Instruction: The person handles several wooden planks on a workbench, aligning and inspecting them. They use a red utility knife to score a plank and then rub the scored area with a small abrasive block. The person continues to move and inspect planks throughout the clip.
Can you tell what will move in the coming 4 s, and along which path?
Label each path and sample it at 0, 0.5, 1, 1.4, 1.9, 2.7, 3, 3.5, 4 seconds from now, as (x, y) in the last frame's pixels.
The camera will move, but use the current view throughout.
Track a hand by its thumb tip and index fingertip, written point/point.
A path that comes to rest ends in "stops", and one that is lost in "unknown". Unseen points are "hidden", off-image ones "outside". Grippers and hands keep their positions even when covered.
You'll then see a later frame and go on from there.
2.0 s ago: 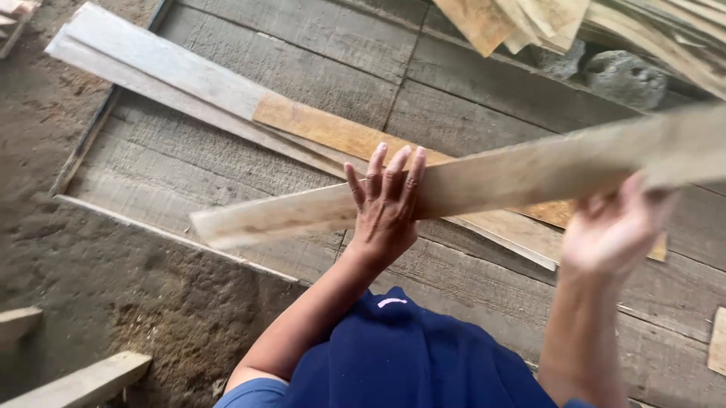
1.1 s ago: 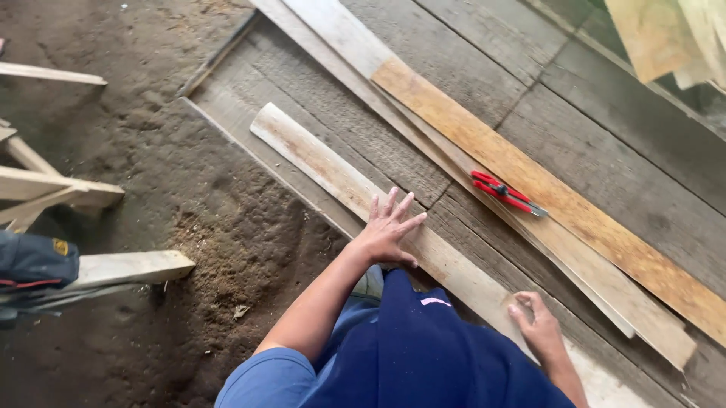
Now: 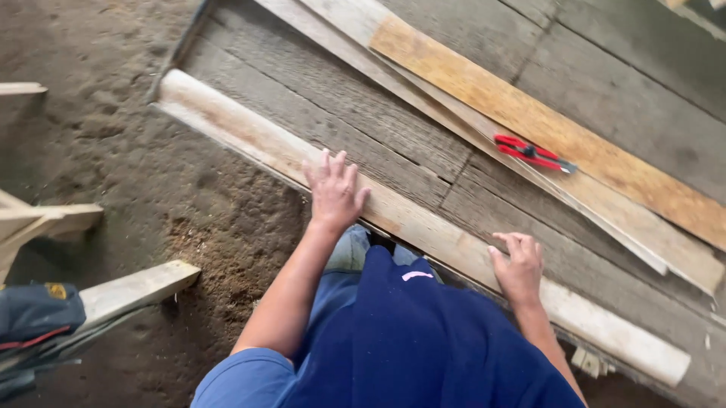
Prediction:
pale whitish wooden plank: (397, 215) (389, 218) (421, 235) (438, 242) (433, 243) (386, 218) stops
orange-brown wooden plank: (544, 130) (544, 130) (544, 130) (544, 130) (544, 130) (568, 153) (559, 139) (537, 142) (645, 192)
left hand: (370, 194)/(357, 170) (373, 201)/(366, 179) (414, 233)/(425, 209) (446, 244)/(453, 224) (437, 245)/(446, 222) (480, 174)/(464, 163) (474, 148)/(457, 148) (493, 149)/(481, 148) (601, 188)/(621, 170)
right hand: (489, 251)/(496, 238) (499, 286)/(514, 267) (577, 309)/(592, 301) (651, 343)/(670, 343) (657, 336)/(689, 345) (590, 179)/(613, 156) (575, 160)/(591, 139) (563, 166)/(579, 154) (682, 193)/(692, 207)

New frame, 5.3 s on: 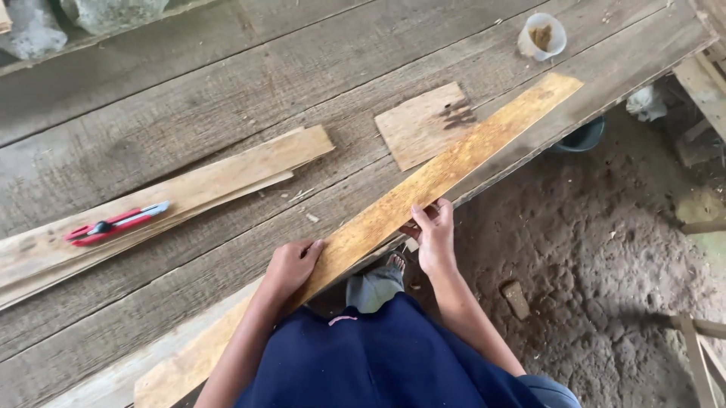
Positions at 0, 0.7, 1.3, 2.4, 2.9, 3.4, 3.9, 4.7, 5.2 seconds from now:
orange-brown wooden plank: (369, 230) (514, 144) (517, 141) (498, 163) (496, 160) (569, 116) (589, 102) outside (523, 86)
left hand: (324, 243)/(323, 246) (447, 175)/(444, 170) (404, 213)/(399, 197) (413, 221)/(395, 202) (407, 207)/(402, 202) (485, 160)/(481, 154) (505, 149)/(499, 146) (563, 99)/(563, 91) (581, 91)/(588, 70)
right hand: (419, 207)/(431, 201) (504, 148)/(511, 128) (459, 174)/(453, 162) (448, 187)/(446, 174) (455, 179)/(455, 167) (544, 127)/(542, 112) (575, 109)/(575, 90) (641, 29)/(648, 12) (584, 56)/(585, 54)

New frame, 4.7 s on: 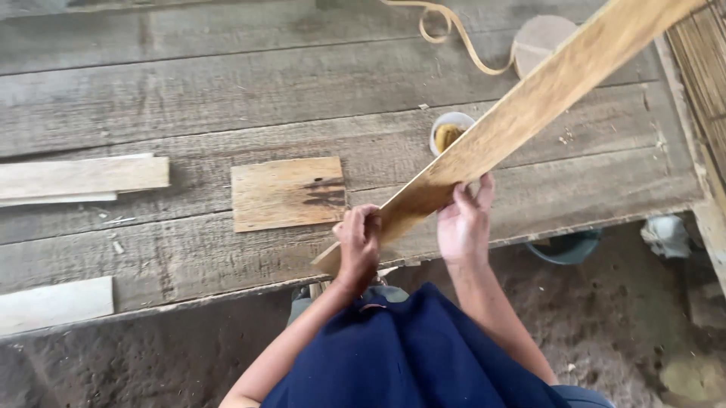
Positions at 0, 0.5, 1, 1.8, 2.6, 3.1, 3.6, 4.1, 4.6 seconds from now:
orange-brown wooden plank: (499, 130) (299, 193) (366, 232) (411, 232) (494, 224) (486, 225) (488, 223) (496, 220) (485, 229)
left hand: (379, 220)/(379, 212) (327, 228)/(324, 208) (344, 253)/(336, 222) (394, 229)/(403, 220) (393, 237)/(397, 216) (328, 268)/(310, 248) (324, 270)/(298, 246) (352, 263)/(335, 238) (422, 245)/(411, 227)
right hand: (460, 178)/(483, 160) (426, 181)/(425, 179) (479, 203)/(478, 187) (460, 232)/(457, 228) (466, 235)/(468, 214) (469, 241)/(471, 218) (472, 237)/(475, 216) (489, 227)/(490, 209) (485, 232)/(491, 212)

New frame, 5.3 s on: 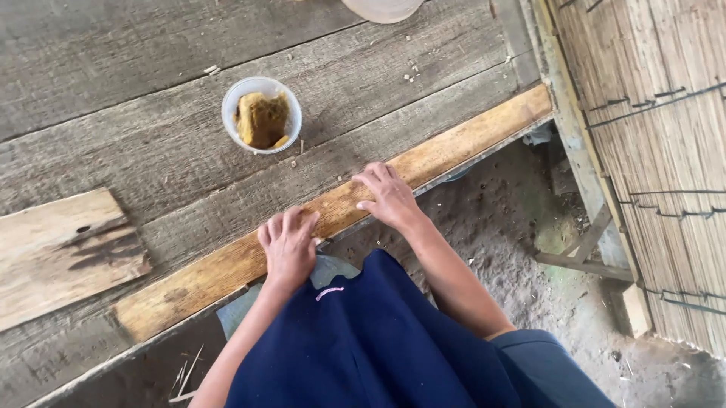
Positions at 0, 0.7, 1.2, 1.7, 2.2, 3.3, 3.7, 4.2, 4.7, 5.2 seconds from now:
orange-brown wooden plank: (346, 204) (356, 205) (355, 208) (349, 213) (345, 231) (106, 324) hidden hidden hidden hidden
left hand: (315, 245)/(316, 219) (297, 254)/(284, 230) (250, 266)/(229, 248) (192, 300)/(138, 312) (194, 297)/(163, 296) outside outside outside outside outside
right hand: (359, 210)/(356, 183) (366, 209)/(360, 183) (348, 216)/(346, 184) (344, 215)/(346, 185) (268, 246)/(266, 239) outside outside outside outside outside

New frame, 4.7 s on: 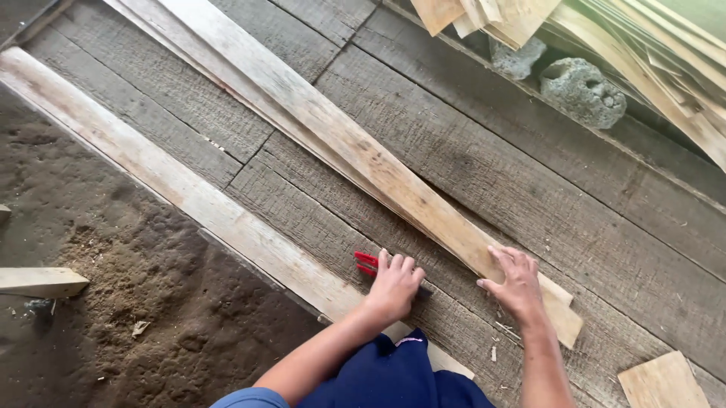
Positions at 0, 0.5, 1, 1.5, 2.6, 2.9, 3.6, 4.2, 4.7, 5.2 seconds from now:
long mottled tan wooden plank: (340, 136) (342, 137) (369, 145) (372, 155) (391, 133) (395, 115) (410, 73) (419, 60) (417, 49) (415, 41)
left hand: (407, 293)/(415, 277) (420, 254)/(416, 245) (424, 210)/(421, 209) (419, 202)/(408, 212) (435, 151)/(405, 156) (439, 180)/(438, 182) (437, 169)/(431, 144) (448, 121)/(439, 103) (453, 115)/(444, 97) (450, 116)/(443, 97)
right hand: (478, 288)/(488, 254) (482, 295)/(487, 263) (501, 281)/(506, 268) (496, 297)/(518, 268) (511, 278)/(540, 254) (502, 255)/(523, 226) (504, 183)/(518, 164) (592, 206)/(613, 208) (594, 200)/(611, 203) (588, 199)/(608, 198)

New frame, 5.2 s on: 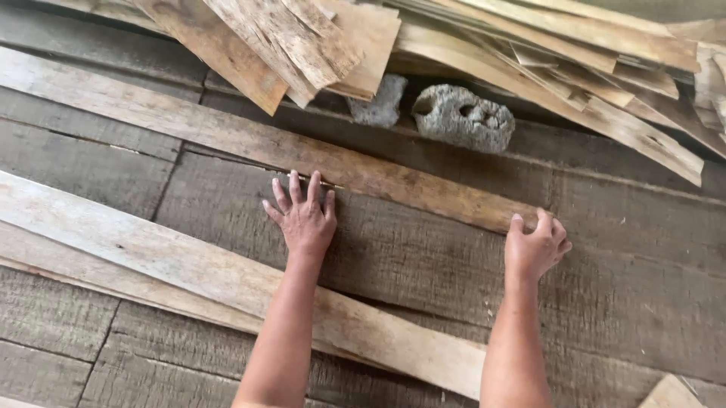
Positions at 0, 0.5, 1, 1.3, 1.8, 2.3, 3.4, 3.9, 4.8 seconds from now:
long mottled tan wooden plank: (250, 139) (250, 132) (251, 124) (244, 120) (256, 124) (262, 122) (254, 122) (245, 125) (253, 127)
left hand: (332, 197)/(317, 177) (334, 185)/(320, 163) (338, 175)/(322, 152) (338, 175)/(321, 150) (339, 176)/(324, 152) (340, 172)/(323, 151) (340, 173)/(319, 148) stops
right hand: (518, 224)/(539, 216) (523, 209)/(533, 205) (524, 193)/(535, 186) (520, 190)/(534, 184) (538, 188)/(549, 180) (515, 196)/(540, 184) (533, 196)/(543, 186) (523, 197)/(543, 192) (546, 195)/(560, 188)

